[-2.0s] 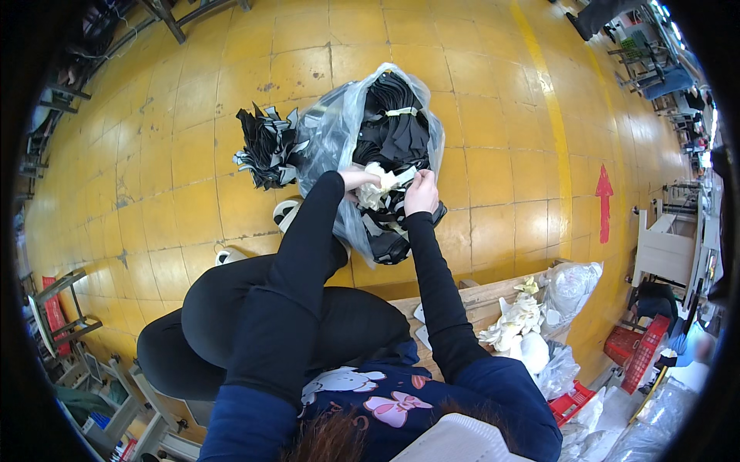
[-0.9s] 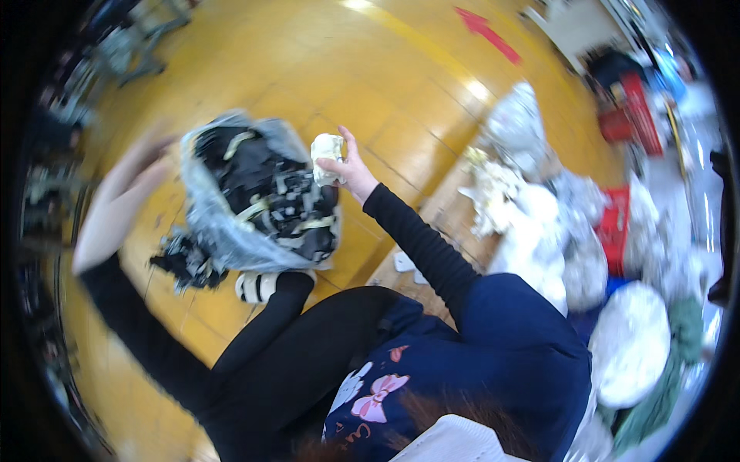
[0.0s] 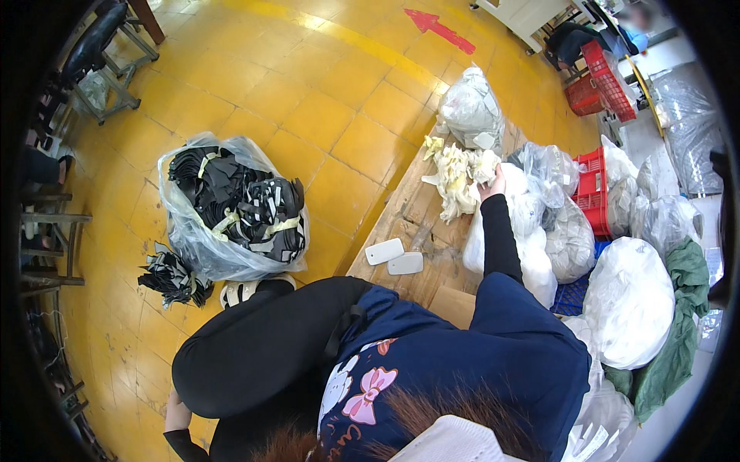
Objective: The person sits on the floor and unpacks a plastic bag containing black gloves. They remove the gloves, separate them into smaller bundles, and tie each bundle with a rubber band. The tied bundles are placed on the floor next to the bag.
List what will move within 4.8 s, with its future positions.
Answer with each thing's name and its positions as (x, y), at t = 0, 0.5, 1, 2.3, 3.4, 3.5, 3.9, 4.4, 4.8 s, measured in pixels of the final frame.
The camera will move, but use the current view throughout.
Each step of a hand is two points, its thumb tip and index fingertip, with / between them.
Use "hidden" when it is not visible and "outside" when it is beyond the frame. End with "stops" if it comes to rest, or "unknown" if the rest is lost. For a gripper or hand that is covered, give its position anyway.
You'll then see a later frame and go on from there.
bundle of black and white fabric pieces: (175, 276) (175, 276) (175, 276) (175, 276) (173, 278) (174, 271) (169, 280) (208, 338) (220, 340)
long strip of cream masking tape: hidden hidden hidden hidden (187, 288) (186, 277) (184, 286) (212, 335) (228, 338)
left hand: (193, 395)/(189, 378) (194, 393)/(192, 381) (196, 395)/(195, 384) (205, 388)/(196, 375) (250, 359)/(251, 350) (247, 353)/(249, 345) (246, 337)/(247, 332) (210, 353)/(216, 345) (231, 341)/(233, 352)
right hand: (499, 162)/(489, 160) (473, 184)/(481, 171) (462, 173)/(470, 178) (252, 256)/(240, 262) (178, 277)/(162, 262) (170, 262)/(159, 247) (169, 269)/(159, 257) (240, 320)/(235, 323) (207, 314)/(205, 313)

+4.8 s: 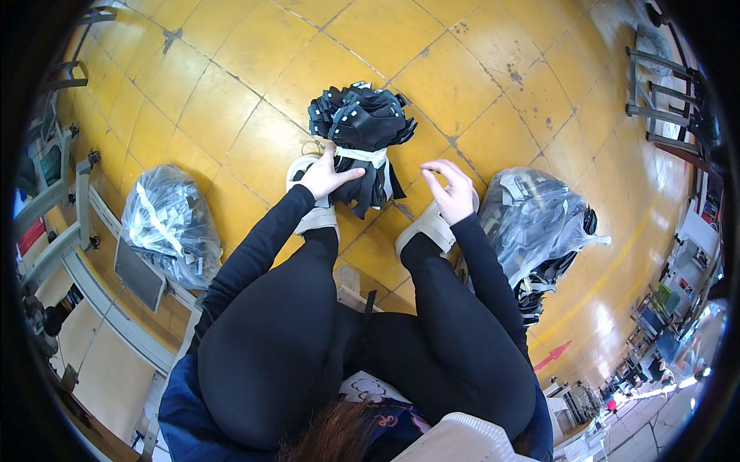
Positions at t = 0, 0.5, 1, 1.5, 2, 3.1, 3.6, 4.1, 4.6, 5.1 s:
bundle of black and white fabric pieces: (362, 143) (413, 151) (406, 149) (405, 148) (415, 159) (420, 170) (404, 162) (397, 163) (398, 170) (386, 176)
long strip of cream masking tape: (362, 155) (413, 159) (411, 158) (415, 159) (408, 162) (440, 227) (448, 191) (461, 162) (462, 220) (479, 228)
left hand: (363, 172)/(333, 143) (405, 192)/(399, 159) (414, 171)/(399, 163) (404, 162)/(398, 161) (396, 170)/(389, 173) (413, 221)/(426, 200) (385, 179)/(403, 164) (372, 179)/(389, 159) (385, 184)/(411, 177) (374, 190)/(393, 176)
right hand: (425, 176)/(425, 168) (425, 153)/(433, 152) (424, 153)/(425, 153) (420, 171)/(419, 165) (442, 168)/(443, 161) (437, 278)/(442, 265) (456, 205)/(463, 192) (500, 167)/(496, 161) (471, 249)/(483, 232) (501, 263)/(517, 246)

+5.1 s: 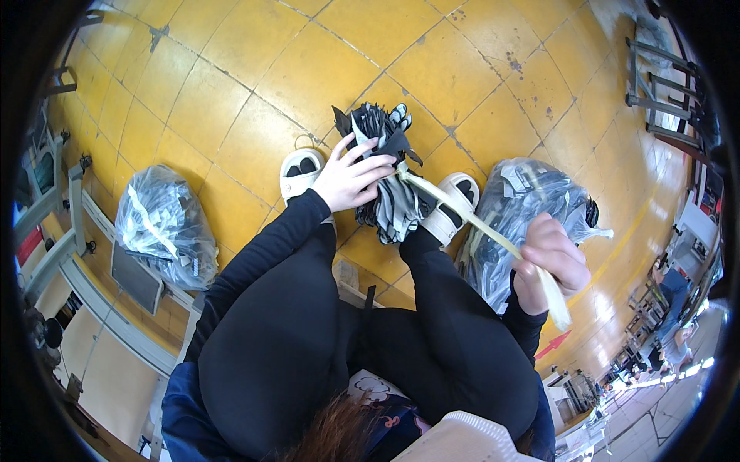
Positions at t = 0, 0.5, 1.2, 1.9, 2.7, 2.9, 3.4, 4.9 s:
bundle of black and white fabric pieces: (383, 169) (371, 163) (375, 159) (374, 159) (375, 159) (375, 158) (375, 158) (421, 174)
long strip of cream masking tape: (483, 228) (478, 238) (489, 196) (437, 224) (449, 228) (453, 225) (469, 212) (526, 252)
left hand: (371, 183)/(390, 169) (353, 161)/(362, 154) (389, 170)/(399, 151) (386, 163)/(389, 149) (384, 166)/(387, 151) (385, 164)/(388, 151) (386, 165)/(388, 152) (364, 148)/(377, 137)
right hand: (506, 265)/(522, 246) (499, 302)/(518, 278) (568, 228)/(567, 224) (488, 274)/(484, 275) (504, 282)/(501, 280) (513, 281)/(510, 278) (541, 262)/(538, 257) (621, 351)/(609, 342)

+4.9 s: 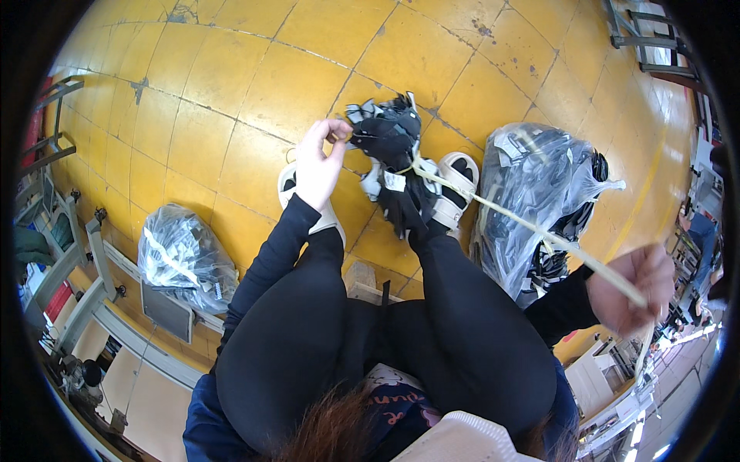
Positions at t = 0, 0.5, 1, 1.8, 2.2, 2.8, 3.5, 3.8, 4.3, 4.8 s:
bundle of black and white fabric pieces: (393, 162) (409, 143) (401, 143) (352, 108) stops
long strip of cream masking tape: (520, 221) (537, 239) (533, 262) (515, 148) (600, 192) hidden (582, 361) (556, 366) (624, 278) (597, 300)
left hand: (345, 149)/(354, 136) (389, 166)/(409, 144) (390, 177)/(401, 175) (351, 114)/(330, 115) (346, 112)/(329, 107) (521, 335)/(569, 288) (572, 303)/(612, 284) (570, 283)/(599, 269) (574, 301)/(614, 289) (583, 307)/(590, 287)
right hand: (644, 318)/(630, 308) (642, 417)/(646, 407) (625, 432)/(634, 428) (678, 258)/(681, 232) (690, 309)/(693, 299) (622, 439)/(696, 356) (542, 437)/(626, 344) (600, 397)/(646, 308) (605, 322)/(631, 263) (599, 331)/(620, 253)

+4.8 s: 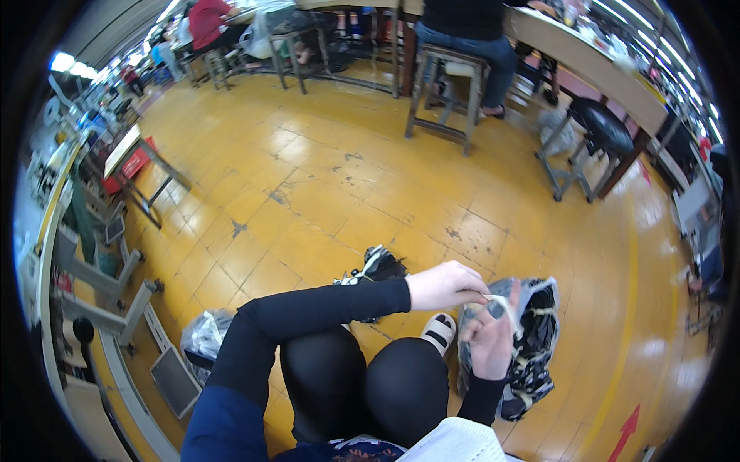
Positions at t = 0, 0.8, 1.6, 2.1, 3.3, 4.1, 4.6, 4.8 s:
long strip of cream masking tape: (499, 305) (498, 284) (442, 286) (432, 285) outside hidden hidden hidden
left hand: (481, 302)/(484, 296) (509, 292)/(505, 259) (451, 231)/(440, 263) (441, 258)/(463, 258) (423, 309)/(425, 318) (422, 308)/(430, 310) (386, 248)/(394, 256) (346, 318)/(337, 324)
right hand: (510, 317)/(516, 286) (468, 320)/(519, 292) (436, 324)/(463, 278) (407, 309)/(428, 278) outside (513, 393)/(517, 404) (495, 367)/(526, 359) (459, 347)/(481, 329)

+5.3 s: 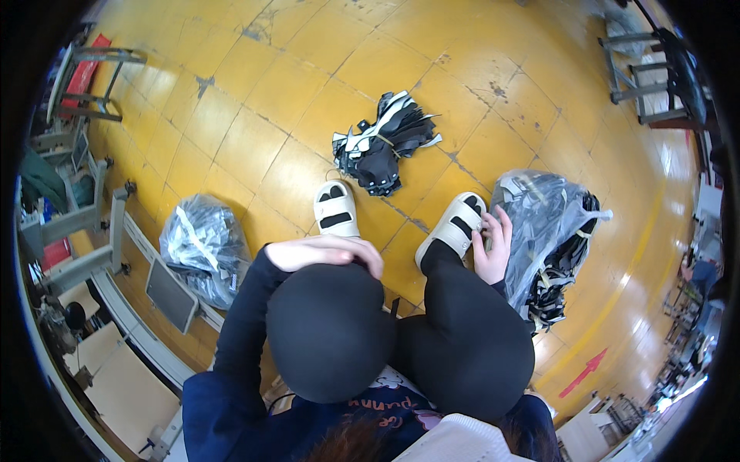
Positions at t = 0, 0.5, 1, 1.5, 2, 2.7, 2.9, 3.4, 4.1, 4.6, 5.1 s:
bundle of black and white fabric pieces: (384, 142) (384, 142) (393, 158) (404, 165) (407, 165) (408, 166) (410, 167) (422, 173) stops
left hand: (348, 257)/(365, 276) (378, 260)/(381, 276) (348, 265)/(369, 279) (357, 268)/(375, 279) (362, 268)/(376, 279) (360, 272)/(373, 281) (361, 267)/(372, 282) (356, 269)/(378, 280) (362, 268)/(367, 277) (359, 266)/(379, 279) (355, 245)/(352, 265)
right hand: (474, 233)/(482, 214) (413, 156)/(396, 142) (400, 160)/(411, 141) (414, 160)/(432, 152) (419, 159)/(435, 156) (419, 159)/(437, 157) (425, 154)/(441, 157) (445, 149)/(453, 163) stops

